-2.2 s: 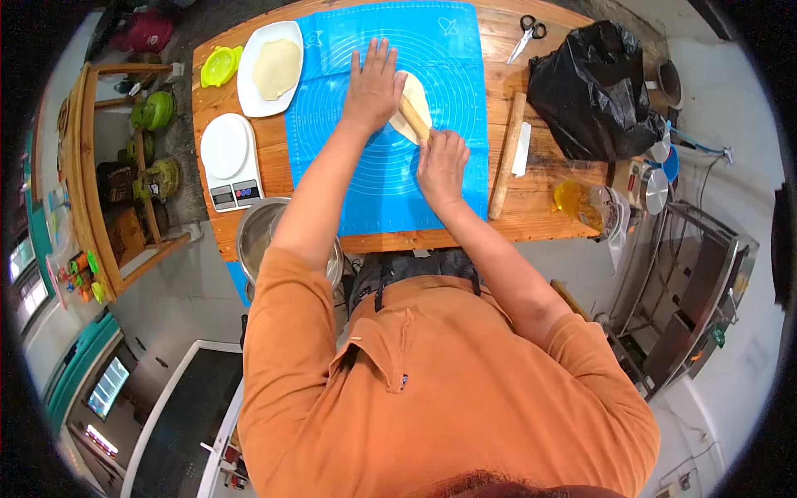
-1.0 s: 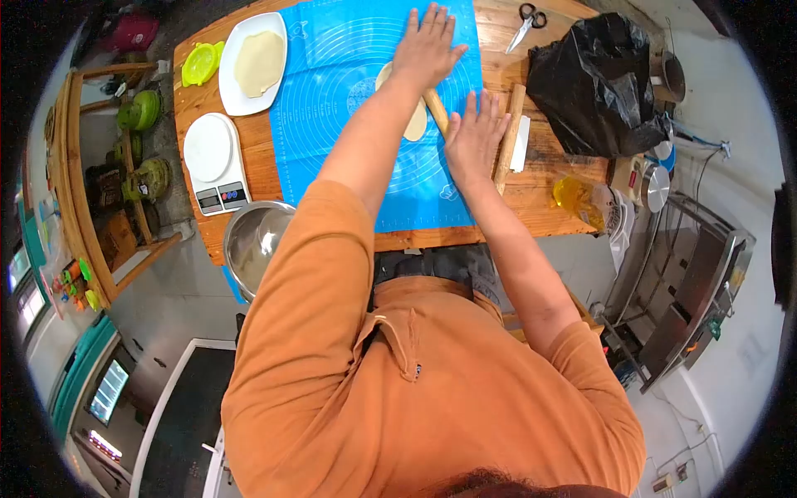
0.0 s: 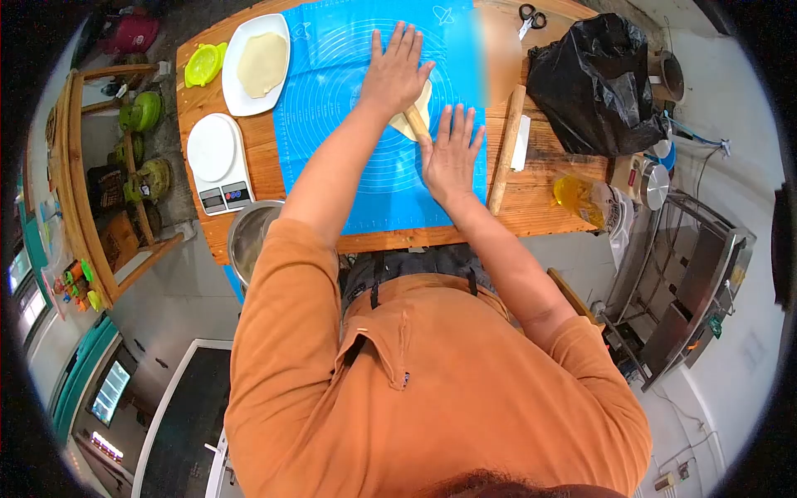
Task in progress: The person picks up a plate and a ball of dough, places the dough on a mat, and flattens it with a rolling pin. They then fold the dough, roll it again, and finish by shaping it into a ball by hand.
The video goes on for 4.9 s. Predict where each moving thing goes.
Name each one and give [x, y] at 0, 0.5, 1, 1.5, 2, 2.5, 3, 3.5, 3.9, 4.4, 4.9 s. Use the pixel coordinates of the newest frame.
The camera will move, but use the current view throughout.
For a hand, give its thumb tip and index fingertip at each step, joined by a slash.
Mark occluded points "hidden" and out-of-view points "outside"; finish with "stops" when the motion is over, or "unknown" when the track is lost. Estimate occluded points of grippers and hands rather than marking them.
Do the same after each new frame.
light wooden rolling pin: [415, 120] [425, 116] [431, 119] [437, 114] [440, 86] [405, 86] [420, 77] [421, 72] [410, 87] [414, 78] [423, 70]
left hand: [432, 63]/[418, 32] [455, 55]/[443, 26] [461, 49]/[448, 23] [477, 43]/[459, 18] [439, 26]/[436, 17] [395, 42]/[377, 20] [411, 14]/outside [417, 10]/outside [393, 40]/[372, 17] [401, 22]/[378, 3] [416, 5]/outside
right hand: [422, 137]/[448, 108] [439, 128]/[462, 103] [449, 127]/[468, 104] [443, 136]/[454, 109] [448, 128]/[458, 109] [426, 106]/[431, 81] [443, 73]/[464, 46] [447, 69]/[465, 45] [424, 99]/[442, 67] [431, 83]/[458, 53] [442, 68]/[462, 42]

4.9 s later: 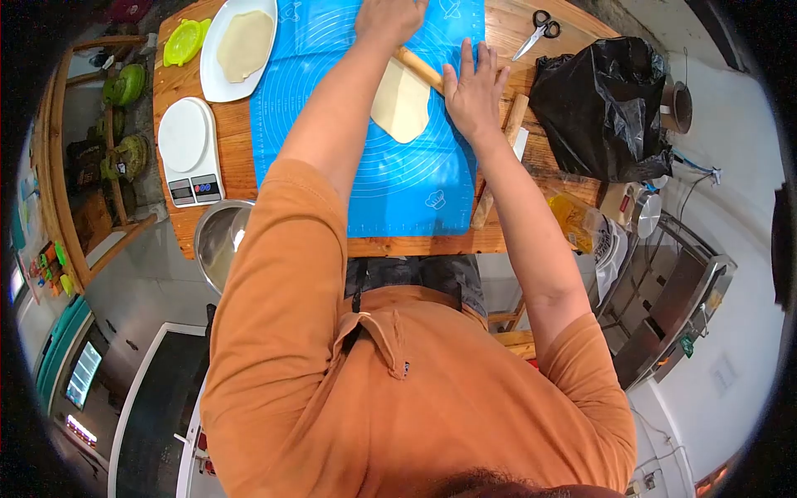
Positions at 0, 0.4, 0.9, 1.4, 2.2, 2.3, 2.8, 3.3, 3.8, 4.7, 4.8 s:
light wooden rolling pin: [420, 67] [421, 54] [411, 109] [422, 119] [444, 118] [438, 118] [397, 110] [394, 116] [383, 115] [362, 120] [360, 119]
flattened piece of dough: [400, 102] [403, 97] [402, 105] [403, 109] [410, 100] [409, 101] [411, 100] [403, 99] [398, 96] [382, 111] [383, 112]
left hand: outside outside [427, 56]/[423, 32] [451, 68]/[447, 34] [494, 69]/[495, 37] [481, 71]/[486, 39] [401, 76]/[401, 41] [404, 65]/[397, 30] [377, 74]/[366, 39] [350, 91]/[337, 59] [349, 92]/[337, 61]
right hand: [442, 67]/[468, 41] [447, 69]/[455, 64] [419, 139]/[431, 131] [427, 137]/[455, 110] [455, 145]/[473, 119] [440, 150]/[458, 120] [376, 177]/[396, 131] [388, 157]/[412, 118] [378, 168]/[396, 125] [357, 193]/[375, 146] [356, 195]/[375, 147]

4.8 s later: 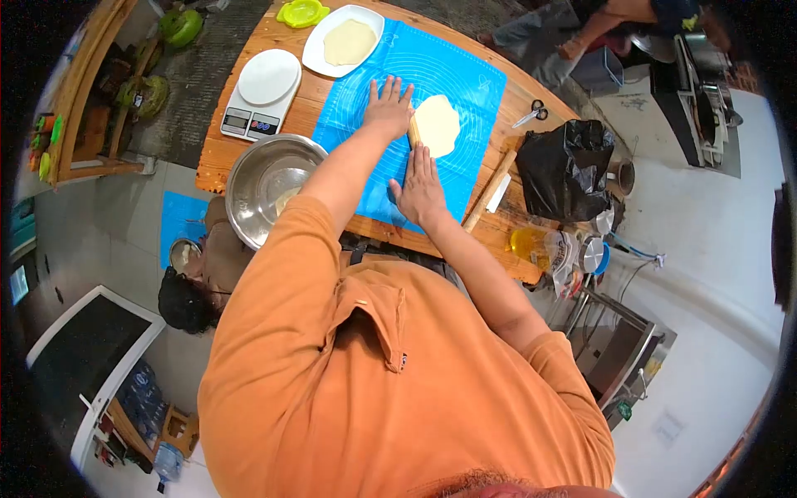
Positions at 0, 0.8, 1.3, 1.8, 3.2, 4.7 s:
light wooden rolling pin: [412, 128] [387, 157] [439, 154] [427, 122] [418, 117] [402, 143]
left hand: [411, 109]/[409, 86] [398, 171]/[380, 163] [436, 169]/[430, 151] [420, 135]/[401, 118] [403, 143]/[397, 130] [390, 161]/[364, 146]
right hand: [391, 178]/[416, 150] [422, 163]/[419, 149] [449, 139]/[450, 113] [444, 107]/[445, 84] [443, 101]/[438, 84] [389, 114]/[387, 85]

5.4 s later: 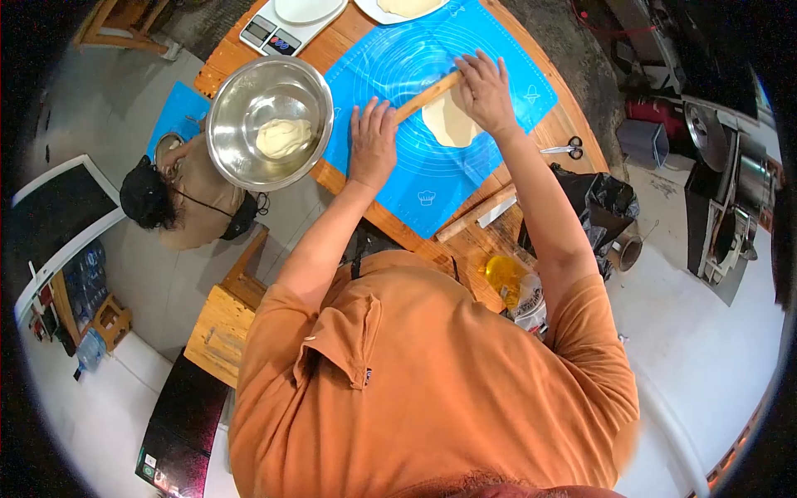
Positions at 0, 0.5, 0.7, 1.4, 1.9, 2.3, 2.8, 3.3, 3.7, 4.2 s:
light wooden rolling pin: [425, 97] [450, 106] [446, 96] [450, 77] [469, 80] [466, 97] [482, 83] [503, 79] [470, 126] [479, 138]
left hand: [395, 127]/[392, 111] [423, 118]/[421, 93] [423, 95]/[414, 68] [433, 77]/[425, 57] [447, 84]/[451, 71] [447, 91]/[458, 75] [495, 62]/[503, 40] [488, 71]/[496, 61] [462, 105]/[480, 107] [489, 126]/[511, 110]
right hand: [459, 82]/[458, 61] [483, 96]/[494, 76] [477, 77]/[491, 57] [484, 57]/[495, 43] [499, 91]/[502, 80] [487, 125]/[497, 110] [512, 96]/[535, 94] [515, 114]/[525, 104] [459, 163]/[477, 155] [461, 159]/[490, 156]

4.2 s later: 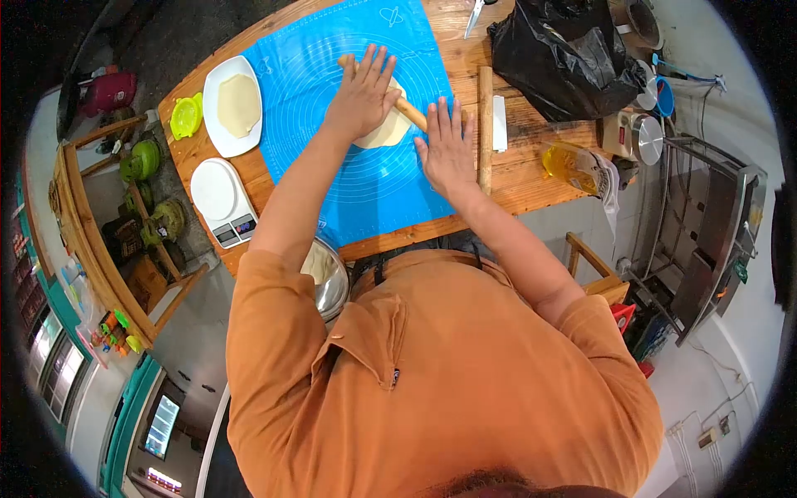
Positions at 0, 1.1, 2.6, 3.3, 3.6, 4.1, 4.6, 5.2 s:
light wooden rolling pin: [405, 108] [383, 85] [404, 54] [394, 73] [396, 72] [420, 55] [401, 59] [400, 59]
left hand: [398, 91]/[392, 57] [359, 64]/[350, 37] [359, 87]/[361, 69] [376, 103]/[383, 80] stops
right hand: [416, 139]/[431, 106] [415, 115]/[422, 100] [431, 70]/[434, 65] [422, 102]/[405, 77] [426, 99]/[409, 75] [436, 83]/[427, 62] [410, 89]/[389, 70] [414, 83]/[387, 69]

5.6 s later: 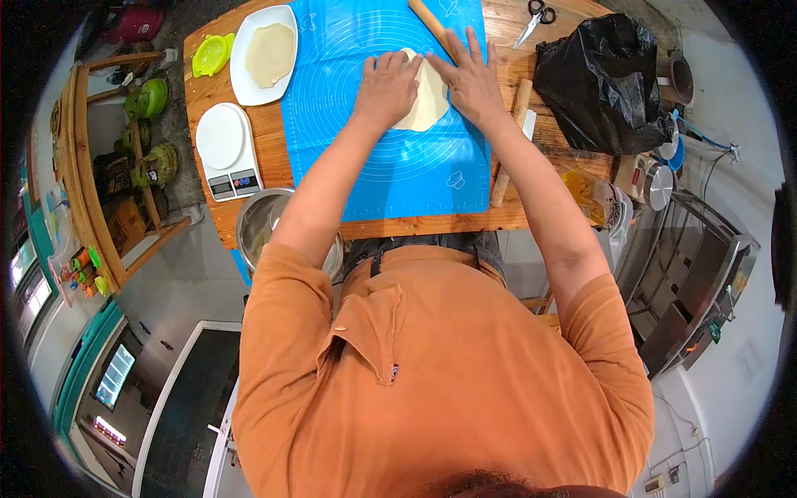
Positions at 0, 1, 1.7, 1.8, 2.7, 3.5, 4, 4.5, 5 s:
light wooden rolling pin: [453, 45] [467, 39] [470, 42] [466, 42] [434, 68] [440, 69] [427, 77] [406, 88] [435, 69]
flattened piece of dough: [418, 92] [417, 92] [416, 92] [414, 93] [403, 93] stops
left hand: [415, 82]/[421, 57] [414, 86]/[403, 60] [411, 80]/[404, 54] [411, 76]/[405, 50] [370, 86]/[348, 67] [389, 145]/[354, 129] stops
right hand: [455, 75]/[429, 54] [423, 55]/[401, 42] [431, 62]/[411, 40] [436, 54]/[425, 29] [426, 82]/[431, 53] [423, 82]/[441, 48] [406, 107]/[423, 67] [388, 126]/[394, 88] [431, 80]/[438, 51]

